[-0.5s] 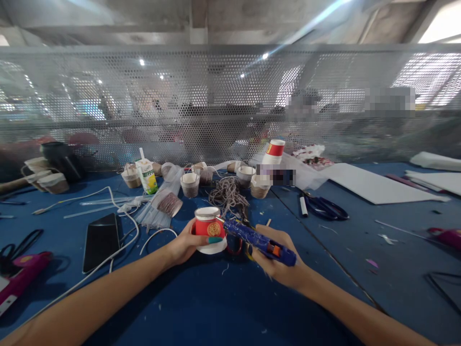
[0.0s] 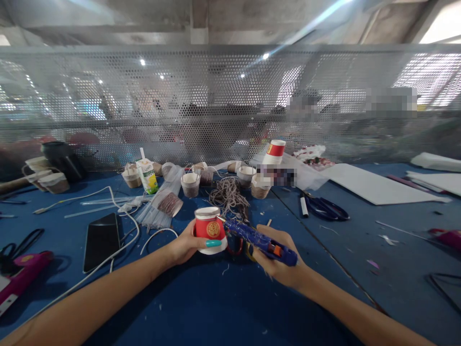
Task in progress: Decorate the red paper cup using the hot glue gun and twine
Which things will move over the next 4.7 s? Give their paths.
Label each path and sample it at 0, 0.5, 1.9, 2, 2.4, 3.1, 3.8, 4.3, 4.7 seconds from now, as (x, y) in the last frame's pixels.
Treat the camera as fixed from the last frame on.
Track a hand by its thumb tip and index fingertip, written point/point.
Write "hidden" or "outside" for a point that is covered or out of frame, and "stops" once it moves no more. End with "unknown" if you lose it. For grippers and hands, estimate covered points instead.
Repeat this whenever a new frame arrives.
blue hot glue gun: (260, 241) (261, 240) (261, 238) (261, 238) (258, 220) (265, 224) (275, 230) stops
left hand: (213, 244)/(217, 220) (212, 243)/(217, 221) (211, 243)/(219, 220) (211, 242)/(219, 220) (213, 234)/(210, 215) (219, 238)/(214, 217) (228, 243)/(219, 218) (228, 240)/(211, 224) (224, 236)/(213, 222)
right hand: (254, 246)/(267, 253) (254, 244)/(269, 252) (256, 243)/(266, 250) (255, 243)/(266, 250) (258, 227)/(265, 233) (268, 233)/(278, 226) (252, 239)/(249, 239) (225, 263)/(220, 251) (236, 252)/(230, 253)

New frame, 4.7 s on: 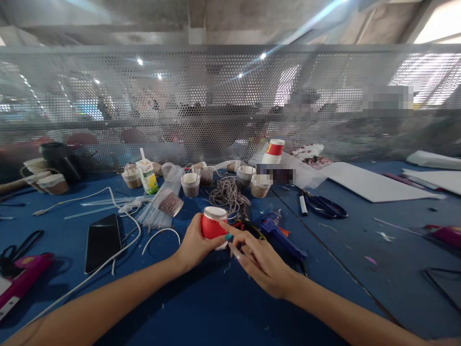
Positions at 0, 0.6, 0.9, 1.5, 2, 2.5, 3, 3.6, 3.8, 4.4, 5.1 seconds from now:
red paper cup: (215, 226) (216, 225) (217, 228) (218, 231) (220, 234) (221, 234) (217, 235) (217, 235) (219, 234) (216, 231) (214, 233)
left hand: (225, 235)/(214, 221) (227, 238)/(215, 221) (228, 242)/(220, 219) (222, 242)/(221, 218) (224, 249)/(223, 220) (225, 250)/(224, 219) (223, 253)/(222, 225) (222, 257)/(225, 229) (218, 254)/(223, 222) (222, 257)/(222, 225) (221, 261)/(224, 228)
right hand: (237, 250)/(232, 252) (233, 256)/(231, 256) (243, 249)/(241, 256) (273, 242)/(265, 257) (274, 248)/(262, 260) (265, 251)/(255, 263) (263, 251)/(254, 262) (256, 258)/(249, 266) (259, 250)/(249, 258) (250, 257)/(243, 261) (243, 226)/(229, 210)

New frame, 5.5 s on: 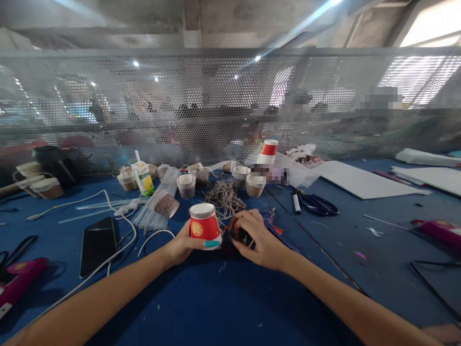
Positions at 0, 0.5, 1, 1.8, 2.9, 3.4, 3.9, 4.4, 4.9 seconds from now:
blue hot glue gun: (270, 225) (270, 225) (270, 225) (270, 225) (270, 225) (270, 225) (270, 225) (260, 223) (263, 224)
left hand: (210, 245)/(214, 222) (207, 241)/(213, 223) (209, 239)/(213, 218) (217, 251)/(217, 223) (212, 247)/(217, 222) (211, 243)/(218, 222) (209, 239)/(216, 220) (205, 229)/(212, 218) (210, 237)/(213, 220)
right hand: (236, 238)/(238, 238) (241, 259)/(240, 278) (253, 215)/(251, 225) (237, 262)/(232, 259) (250, 236)/(243, 251) (262, 209)/(260, 221) (242, 238)/(232, 229) (258, 230)/(265, 221) (264, 229)/(275, 221)

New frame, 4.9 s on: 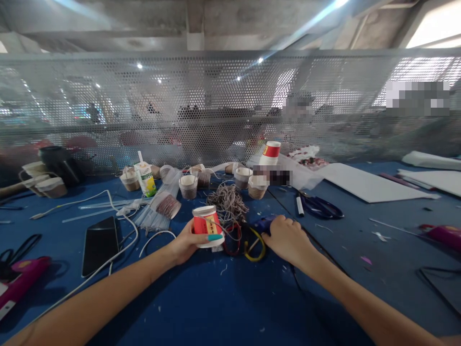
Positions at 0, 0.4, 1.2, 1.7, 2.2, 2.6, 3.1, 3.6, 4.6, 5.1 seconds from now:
blue hot glue gun: (266, 227) (263, 212) (244, 243) (244, 243) (244, 244) (243, 245) (245, 243) (247, 237) (258, 228) (258, 228)
left hand: (212, 239)/(215, 221) (212, 236)/(213, 219) (219, 241)/(215, 219) (219, 241)/(214, 219) (218, 241)/(214, 219) (219, 242)/(214, 218) (215, 239)/(212, 217) (210, 238)/(213, 220) (219, 240)/(215, 219) (221, 246)/(217, 220)
right hand: (267, 232)/(278, 224) (260, 218)/(265, 214) (238, 246)/(245, 256) (242, 245)/(249, 256) (244, 248)/(248, 257) (243, 249)/(249, 258) (245, 246)/(253, 256) (247, 241)/(256, 251) (251, 228)/(248, 223) (237, 248)/(233, 254)

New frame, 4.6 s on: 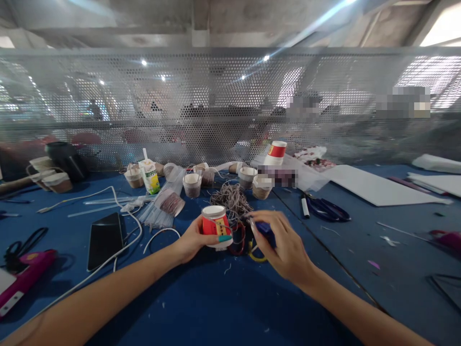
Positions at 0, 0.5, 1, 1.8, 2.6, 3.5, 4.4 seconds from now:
left hand: (224, 240)/(219, 218) (226, 246)/(221, 220) (225, 242)/(222, 220) (220, 244)/(226, 227) (222, 243)/(223, 221) (224, 247)/(224, 220) (213, 229)/(219, 218)
right hand: (257, 228)/(253, 223) (243, 248)/(238, 254) (275, 218)/(265, 227) (274, 207)/(271, 217) (252, 241)/(234, 243) (261, 254)/(250, 260) (262, 225)/(263, 217)

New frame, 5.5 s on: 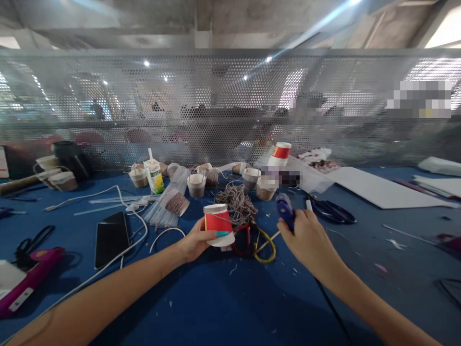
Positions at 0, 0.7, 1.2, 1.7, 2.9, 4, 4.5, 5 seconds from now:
blue hot glue gun: (286, 211) (267, 243) (263, 246) (265, 245) (270, 239) (275, 231) stops
left hand: (220, 233)/(223, 219) (231, 244)/(227, 222) (232, 247)/(225, 221) (232, 245)/(226, 221) (223, 241)/(226, 221) (230, 241)/(223, 217) (230, 245)/(225, 219) (233, 245)/(225, 219)
right hand: (279, 215)/(284, 220) (253, 245)/(257, 252) (252, 246)/(260, 257) (257, 245)/(264, 257) (260, 243)/(271, 251) (264, 240)/(259, 234) (255, 247)/(250, 247) (253, 260)/(250, 265)

